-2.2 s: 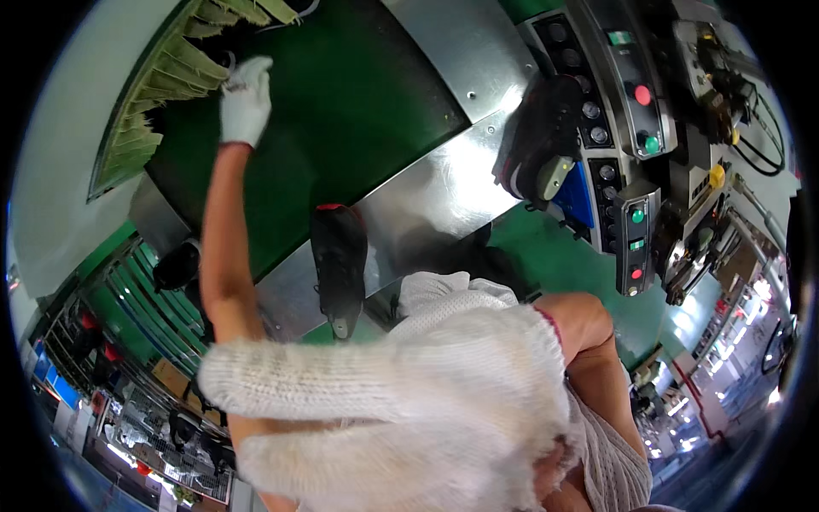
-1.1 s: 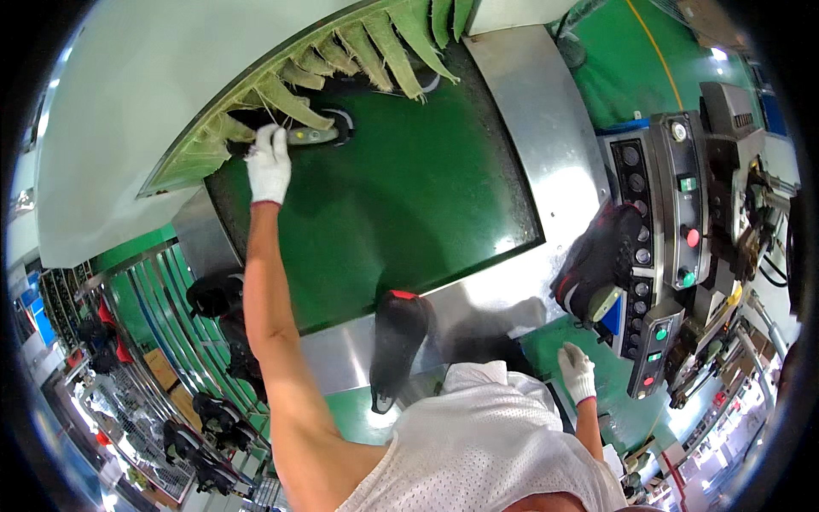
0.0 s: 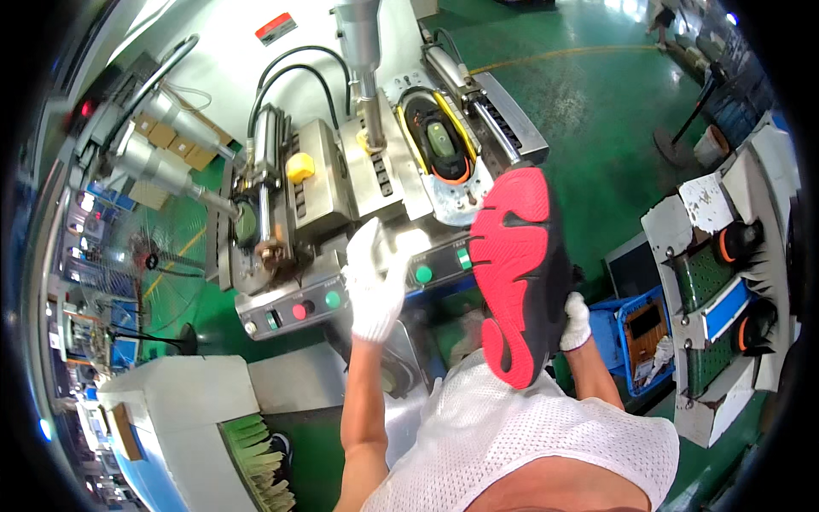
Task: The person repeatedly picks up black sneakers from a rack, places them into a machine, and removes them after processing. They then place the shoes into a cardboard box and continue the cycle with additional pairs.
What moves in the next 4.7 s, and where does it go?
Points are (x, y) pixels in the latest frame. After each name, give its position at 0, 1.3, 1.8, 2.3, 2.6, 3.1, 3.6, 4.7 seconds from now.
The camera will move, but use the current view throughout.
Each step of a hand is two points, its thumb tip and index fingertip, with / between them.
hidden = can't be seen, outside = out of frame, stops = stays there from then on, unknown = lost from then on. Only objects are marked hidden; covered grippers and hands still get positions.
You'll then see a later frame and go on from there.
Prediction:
black sneaker with red sole: (522, 275) (587, 256) (445, 134) (439, 143) (439, 138) (428, 123) hidden hidden
black sneaker with orange accents: (435, 137) (429, 114) (369, 361) (374, 471) (364, 419) (344, 409) stops
black sneaker with red sole: (276, 458) (276, 458) (276, 458) (276, 458) (276, 458) (276, 458) (276, 458) (299, 469)
left hand: (398, 255)/(372, 225) (433, 122)/(433, 117) (377, 382)/(380, 377) (346, 470)/(351, 471) (360, 431)/(362, 430) (404, 483)/(398, 486) (346, 469)/(336, 467) (290, 472)/(290, 472)
right hand: (562, 298)/(539, 271) (620, 280)/(616, 268) (457, 113)/(458, 116) (424, 131)/(446, 123) (426, 129)/(444, 121) (413, 143)/(429, 108) (445, 278)/(423, 243) (457, 401)/(455, 369)

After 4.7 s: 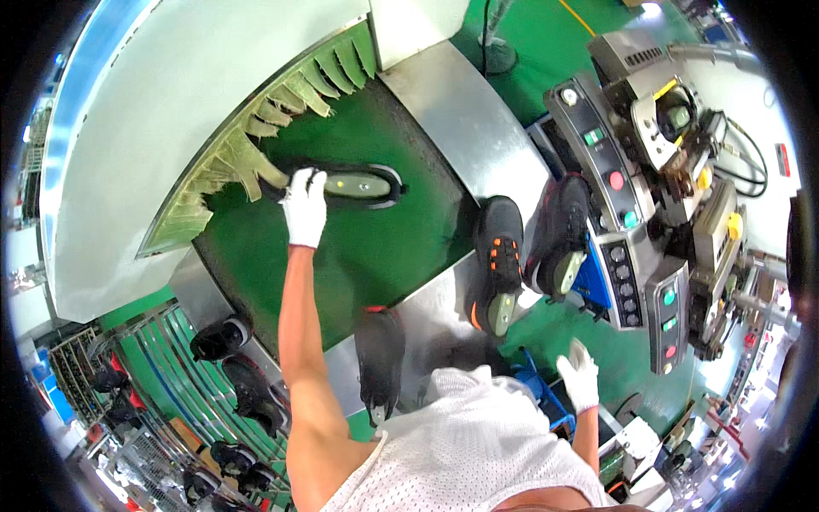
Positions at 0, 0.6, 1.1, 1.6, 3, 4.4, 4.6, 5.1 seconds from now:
black sneaker with red sole: (335, 186) (514, 293) (680, 250) (687, 264) (671, 273) (659, 112) (653, 103) (672, 105)
black sneaker with red sole: (674, 115) (674, 115) (674, 115) (665, 108) (690, 108) (422, 320) (409, 316) (409, 316)
left hand: (320, 175)/(313, 172) (566, 285)/(563, 276) (666, 102)/(668, 80) (680, 90)/(675, 94) (692, 97)/(686, 104) (419, 320)/(404, 321) (580, 175)/(572, 139) (658, 126)/(653, 90)
right hand: (559, 361)/(576, 340) (509, 312)/(513, 282) (696, 293)/(681, 260) (683, 312)/(684, 283) (664, 315)/(664, 302) (673, 84)/(675, 86) (670, 79)/(674, 86) (680, 75)/(667, 85)

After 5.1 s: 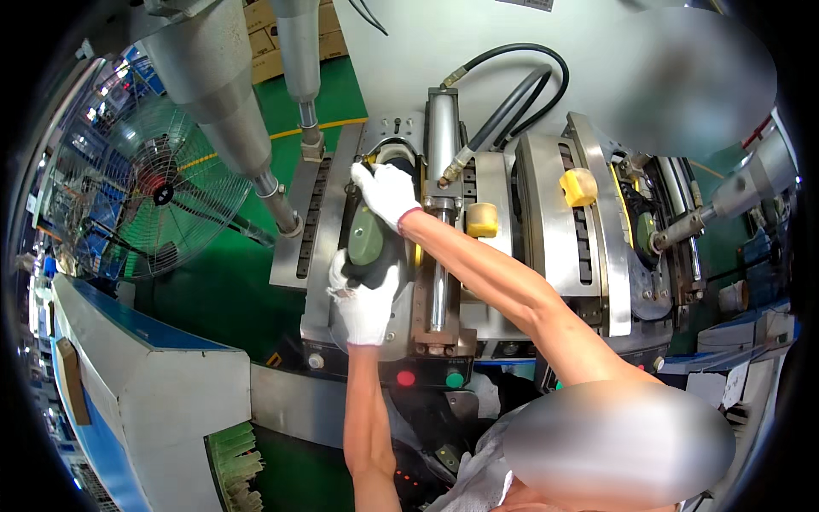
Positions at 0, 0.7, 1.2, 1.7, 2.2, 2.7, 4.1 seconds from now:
black sneaker with red sole: (376, 224) (375, 216) (393, 225) (386, 227) (367, 292) (367, 292) hidden
left hand: (391, 267)/(348, 248) (397, 236)/(359, 214) (393, 278)/(367, 237) (432, 416)/(399, 404) outside outside outside
right hand: (352, 166)/(368, 180) (353, 172)/(384, 164) (369, 224)/(414, 196) (368, 217)/(390, 180) (463, 380)/(431, 357) (506, 440)/(497, 411) outside

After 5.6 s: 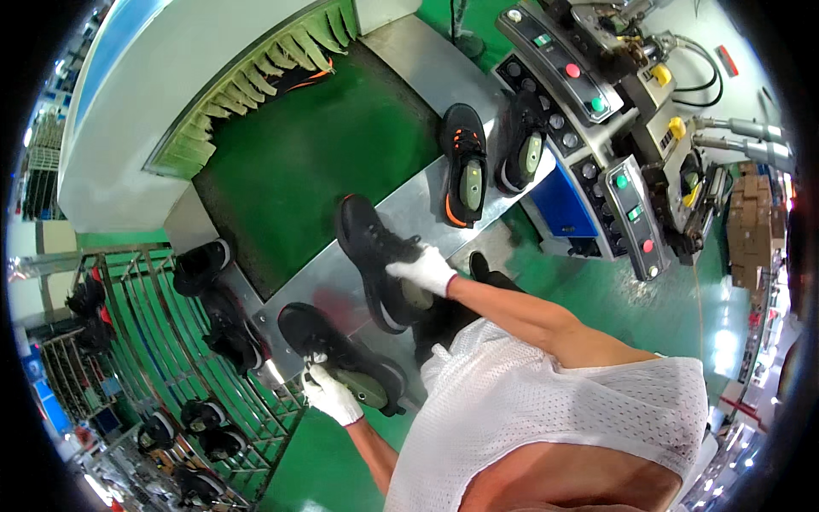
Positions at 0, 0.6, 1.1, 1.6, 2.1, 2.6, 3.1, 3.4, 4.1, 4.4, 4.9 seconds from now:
black sneaker with red sole: (339, 358) (422, 216) (612, 285) (635, 423) (624, 435) (655, 442) hidden hidden hidden hidden hidden
black sneaker with red sole: (381, 262) (532, 243) (631, 375) (571, 495) (578, 492) (616, 494) hidden hidden hidden hidden hidden
black sneaker with orange accents: (302, 74) (302, 74) (302, 74) (302, 74) (302, 74) (302, 74) (302, 74) (296, 93) (289, 88) (283, 95) (311, 160)
left hand: (312, 366)/(312, 360) (484, 224)/(480, 210) (687, 313)/(680, 313) (669, 451)/(666, 447) (642, 457)/(657, 451) (638, 435)/(648, 429) (340, 119)/(336, 119) (274, 91)/(258, 89) (278, 73)/(265, 75) (266, 99)/(261, 98) (295, 161)/(294, 157)
right hand: (390, 270)/(398, 254) (582, 279)/(578, 259) (639, 410)/(633, 409) (589, 505)/outside (598, 499)/outside (638, 471)/(634, 487) (557, 293)/(562, 291) (580, 303)/(580, 305) (555, 264)/(561, 264) (536, 222)/(547, 221) (371, 177)/(367, 129)

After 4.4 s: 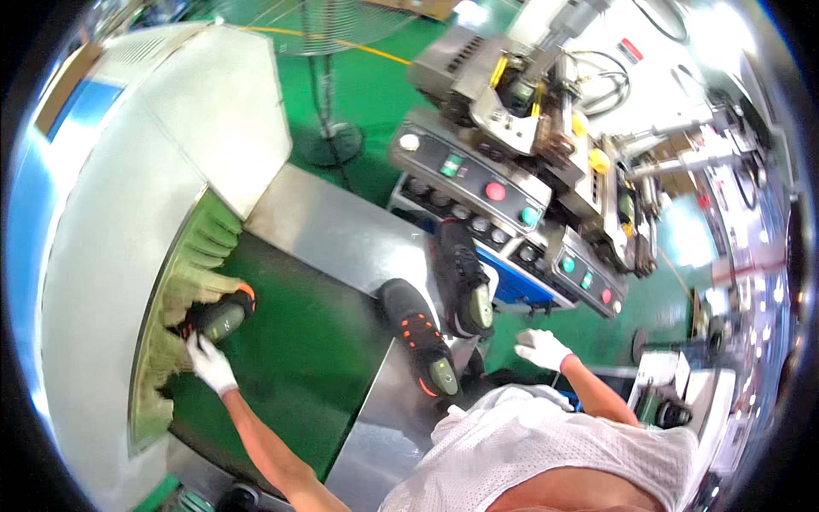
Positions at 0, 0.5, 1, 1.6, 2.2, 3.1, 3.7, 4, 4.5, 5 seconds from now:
black sneaker with red sole: (518, 87) (518, 87) (518, 87) (505, 107) (510, 106) (376, 419) stops
black sneaker with orange accents: (215, 317) (306, 410) (488, 338) (620, 210) (599, 217) (570, 223) (555, 180) (564, 144) (523, 84) (521, 87)
left hand: (203, 335)/(196, 331) (289, 417)/(283, 410) (517, 278)/(534, 247) (508, 96)/(499, 84) (521, 95)/(517, 92) (359, 428)/(358, 430) (542, 283)/(509, 242) (549, 185)/(533, 182) (551, 111)/(520, 70) (542, 93)/(519, 64)
right hand: (518, 351)/(522, 338) (386, 426)/(354, 382) (480, 340)/(458, 305) (627, 262)/(617, 242) (617, 267)/(605, 250) (607, 242)/(595, 236) (585, 209)/(573, 203) (580, 123)/(568, 123) (520, 59)/(511, 72) (519, 55)/(515, 67)

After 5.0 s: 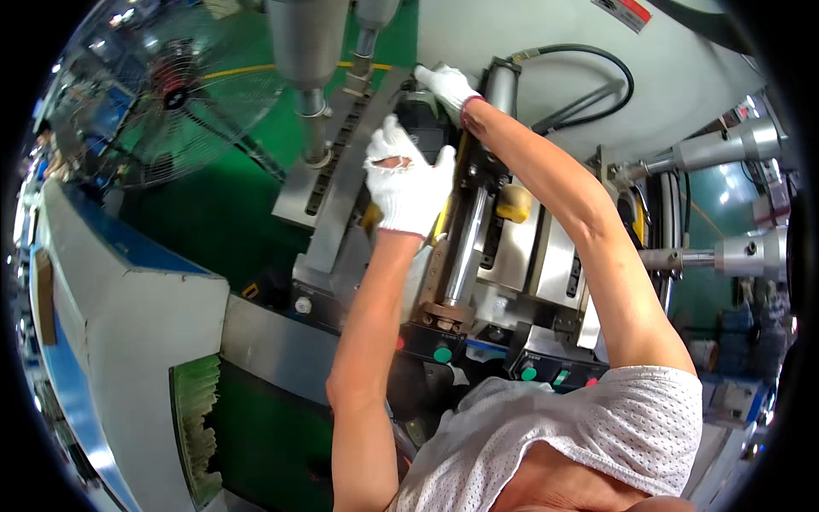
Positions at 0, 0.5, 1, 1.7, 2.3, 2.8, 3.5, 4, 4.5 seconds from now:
black sneaker with orange accents: (420, 134) (427, 170) (419, 194) (414, 183) (414, 183) (414, 183) hidden hidden hidden
left hand: (443, 149)/(387, 117) (416, 217)/(392, 176) (408, 228)/(385, 183) (356, 445)/(337, 435) (332, 465)/(313, 462) (395, 498)/(379, 497) (365, 482)/(342, 488) (368, 488)/(342, 492) (354, 493)/(340, 496)
right hand: (415, 69)/(424, 82) (404, 155)/(446, 143) (405, 169)/(454, 155) (397, 79)/(440, 57) (391, 232)/(409, 171) (446, 357)/(443, 328) (440, 426)/(451, 397) (400, 391)/(423, 369) (426, 380)/(437, 361)

